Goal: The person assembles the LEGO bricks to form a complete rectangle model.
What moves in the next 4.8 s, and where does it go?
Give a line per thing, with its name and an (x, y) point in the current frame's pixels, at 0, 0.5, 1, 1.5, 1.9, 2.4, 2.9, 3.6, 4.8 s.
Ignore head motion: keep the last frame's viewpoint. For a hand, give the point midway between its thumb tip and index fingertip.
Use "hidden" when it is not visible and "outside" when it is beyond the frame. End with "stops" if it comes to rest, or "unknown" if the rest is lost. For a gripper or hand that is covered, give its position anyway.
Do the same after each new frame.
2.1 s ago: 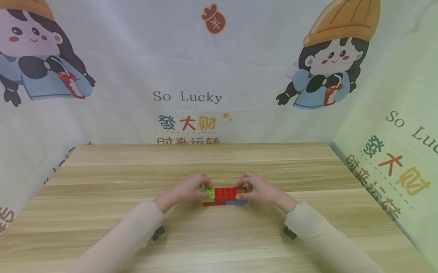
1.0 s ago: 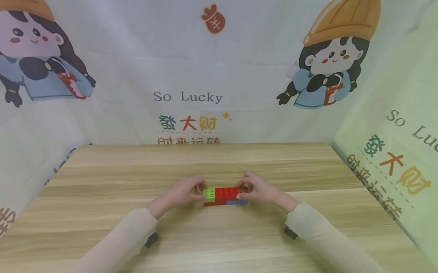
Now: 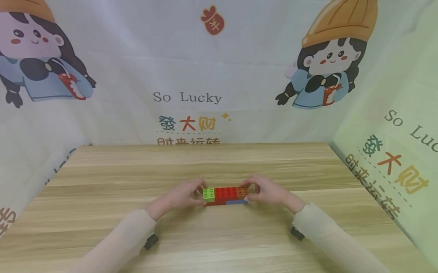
small green LEGO brick: (209, 194) (208, 192) (208, 189) (208, 187) (208, 187) (208, 187) (207, 186) (204, 179) (205, 175)
red, blue and brown LEGO assembly: (225, 196) (225, 195) (225, 193) (225, 191) (225, 190) (224, 191) (223, 190) (221, 184) (221, 180)
left hand: (202, 192) (202, 190) (202, 185) (203, 184) (206, 185) (208, 186) (207, 186) (206, 179) (201, 175)
right hand: (236, 188) (235, 185) (234, 183) (234, 186) (234, 185) (234, 187) (233, 186) (232, 180) (233, 176)

